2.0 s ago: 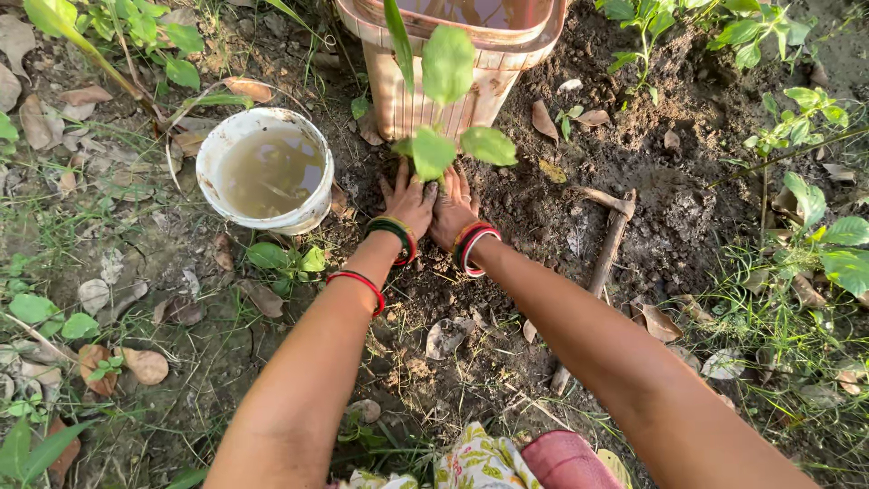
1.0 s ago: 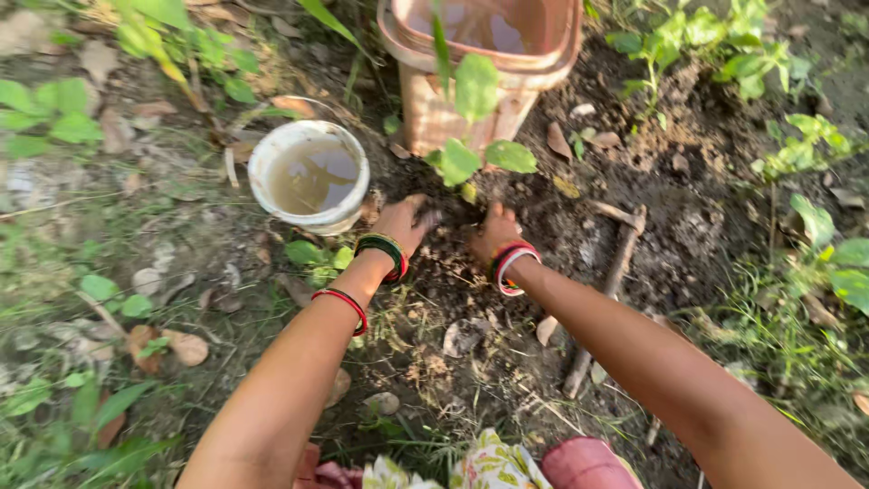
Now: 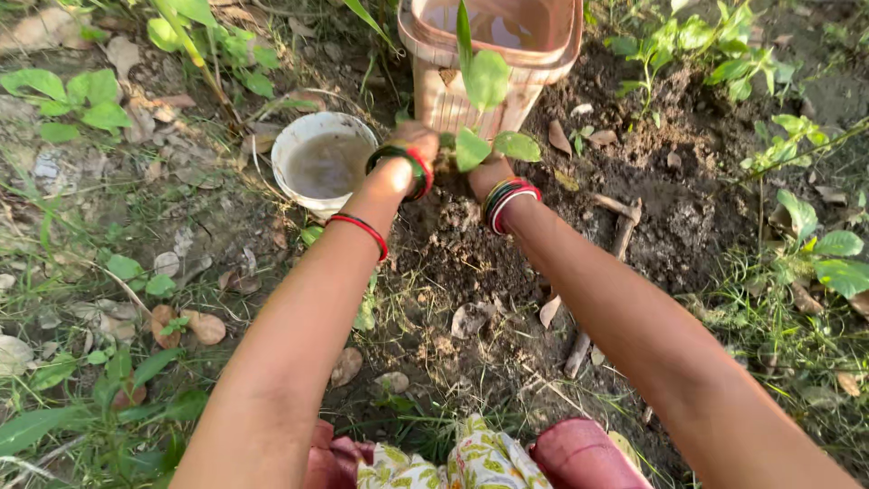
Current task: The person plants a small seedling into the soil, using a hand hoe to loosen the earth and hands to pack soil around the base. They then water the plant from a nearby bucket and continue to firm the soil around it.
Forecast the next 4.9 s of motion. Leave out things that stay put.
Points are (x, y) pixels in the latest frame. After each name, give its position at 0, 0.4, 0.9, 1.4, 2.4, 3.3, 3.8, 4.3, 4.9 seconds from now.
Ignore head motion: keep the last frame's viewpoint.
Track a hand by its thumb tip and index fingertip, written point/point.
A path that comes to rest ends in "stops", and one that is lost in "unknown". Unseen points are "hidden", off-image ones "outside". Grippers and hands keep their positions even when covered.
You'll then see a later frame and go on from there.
left hand: (429, 142)/(430, 150) (388, 213)/(387, 210) (407, 190)/(415, 173) (407, 199)/(386, 178) (406, 192)/(406, 191) (422, 201)/(418, 183) (449, 225)/(445, 182) (429, 203)/(399, 174) (398, 190)/(402, 201)
right hand: (469, 159)/(463, 156) (466, 251)/(444, 242) (441, 270)/(431, 250) (467, 224)/(458, 221) (459, 198)/(461, 190) (452, 191)/(436, 178) (437, 241)/(436, 226) (458, 237)/(494, 187) (468, 243)/(486, 204)

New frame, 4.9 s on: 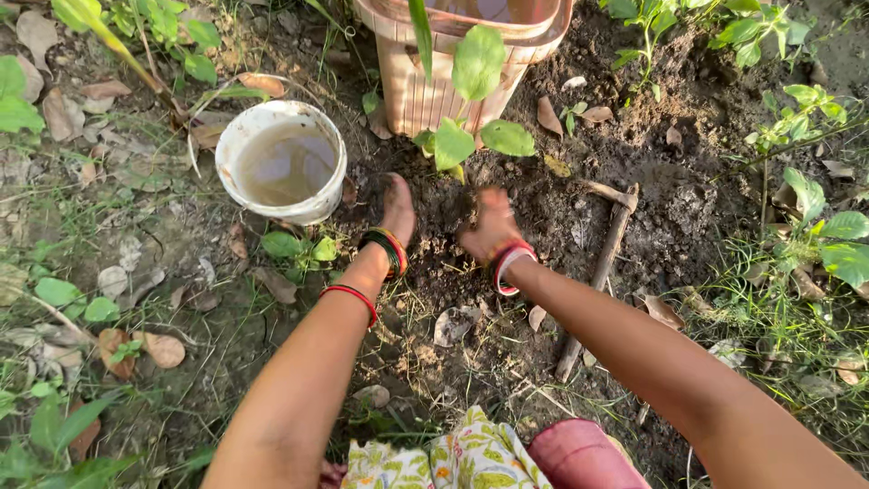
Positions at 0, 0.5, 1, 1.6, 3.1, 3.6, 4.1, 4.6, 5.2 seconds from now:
wooden-handled hand hoe: (604, 264) (604, 264) (604, 264) (604, 264) (604, 264) (604, 264) (591, 277) (522, 316) (421, 337)
left hand: (388, 171)/(393, 182) (368, 178)/(381, 185) (420, 185)/(404, 180) (408, 162)/(397, 148) (445, 198)/(410, 149) (433, 212)/(408, 173) (458, 234)/(432, 253) (395, 283)/(371, 289) (398, 257)/(391, 254)
right hand: (463, 231)/(483, 188) (416, 259)/(415, 225) (446, 230)/(456, 218) (478, 192)/(469, 168) (462, 203)/(458, 168) (515, 227)/(513, 206) (576, 191)/(574, 172) (489, 238)/(467, 219) (396, 214)/(405, 200)

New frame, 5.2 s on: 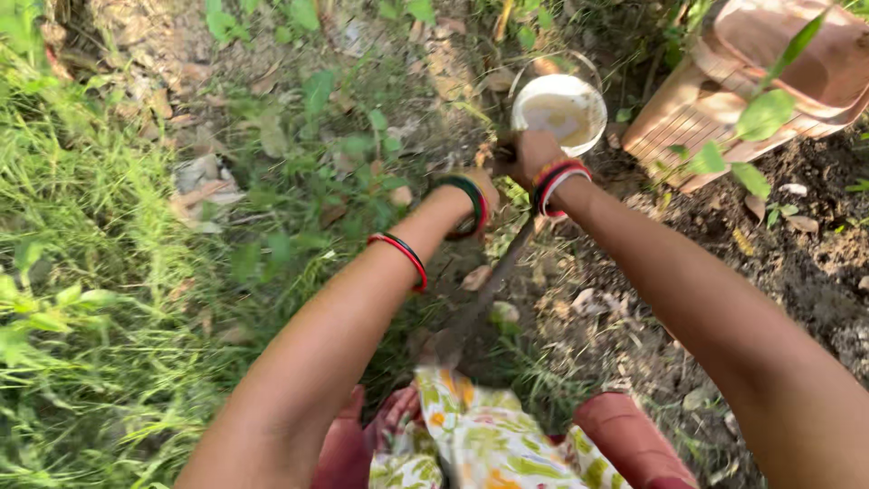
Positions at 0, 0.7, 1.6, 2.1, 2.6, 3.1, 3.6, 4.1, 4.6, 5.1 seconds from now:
wooden-handled hand hoe: (508, 258) (512, 89) (391, 152) (411, 179) (524, 319) (515, 359) (462, 348) stops
left hand: (484, 210)/(477, 208) (559, 190)/(568, 176) (417, 93)/(412, 122) (466, 118)/(466, 152) (548, 268)/(526, 236) (359, 320)/(361, 300) (392, 341)/(395, 292) (348, 335)/(348, 309) (321, 339)/(324, 318) (356, 374)/(354, 324)
right hand: (502, 164)/(511, 157) (501, 114)/(520, 80) (394, 170)/(402, 158) (436, 213)/(464, 184) (517, 259)/(540, 240) (479, 276)/(505, 274) (423, 295)/(427, 244) (401, 317)/(402, 267) (374, 351)/(366, 307) (387, 338)/(367, 309)

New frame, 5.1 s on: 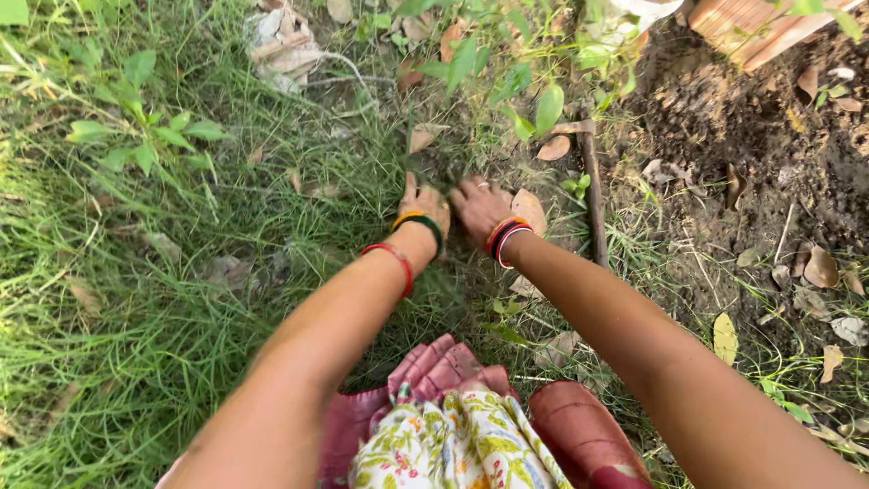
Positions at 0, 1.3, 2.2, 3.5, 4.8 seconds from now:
left hand: (440, 246)/(443, 203) (418, 218)/(424, 172) (382, 247)/(380, 212) (393, 220)/(395, 211) (383, 220)/(396, 190)
right hand: (472, 222)/(458, 190) (405, 239)/(410, 192) (399, 241)/(407, 237) (425, 240)/(429, 228) (462, 200)/(456, 183)

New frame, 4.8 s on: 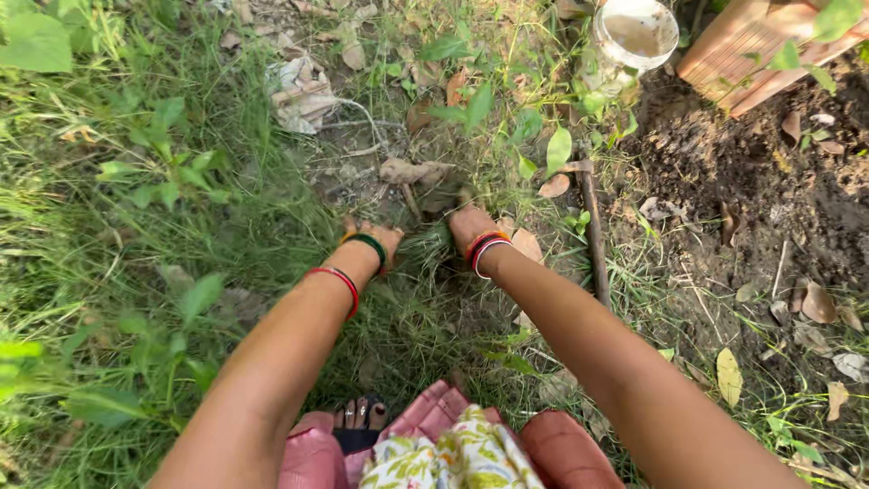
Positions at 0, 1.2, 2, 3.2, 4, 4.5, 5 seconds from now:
wooden-handled hand hoe: (595, 231) (584, 232) (498, 185) (513, 183) (494, 223) (491, 205) (491, 186)
tuft of grass: hidden hidden hidden hidden (412, 227) (390, 234) (340, 217)
left hand: (386, 256)/(399, 226) (405, 214)/(419, 205) (390, 223)/(389, 216) (394, 234)/(388, 226) (396, 216)/(402, 212) (371, 217)/(369, 213) (307, 193)/(296, 194)
right hand: (463, 236)/(457, 220) (578, 247)/(595, 229) (508, 230)/(522, 226) (538, 221)/(536, 212) (519, 248)/(530, 247) (504, 240)/(518, 236) (499, 226)/(517, 220)

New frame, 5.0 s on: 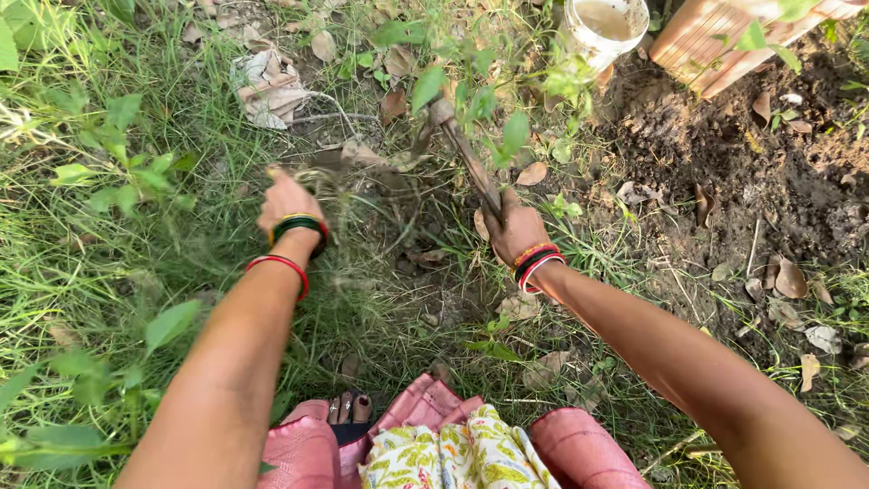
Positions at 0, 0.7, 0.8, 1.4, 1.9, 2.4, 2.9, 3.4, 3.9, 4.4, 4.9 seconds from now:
wooden-handled hand hoe: (475, 170) (478, 199) (483, 203) (461, 183) (474, 91) (462, 200) (460, 201) (476, 211) (460, 207) (487, 158) (462, 203)
tuft of grass: (323, 206) (278, 223) stops
left hand: (288, 184)/(276, 185) (421, 225)/(424, 203) (409, 225)/(423, 195) (396, 218)/(404, 196) (394, 208)/(403, 180) (385, 223)/(380, 188) (377, 222)/(379, 182) (380, 222)/(382, 187) (373, 227)/(371, 192) (371, 228)/(373, 197) (374, 218)/(364, 195)
right hand: (485, 211)/(503, 205) (498, 238)/(509, 225) (508, 241)/(520, 236) (473, 218)/(485, 209) (472, 160)/(490, 153) (480, 242)/(493, 235) (476, 244)/(489, 233) (496, 252)/(510, 246) (469, 237)/(482, 228) (497, 206)/(512, 187) (469, 241)/(486, 230)

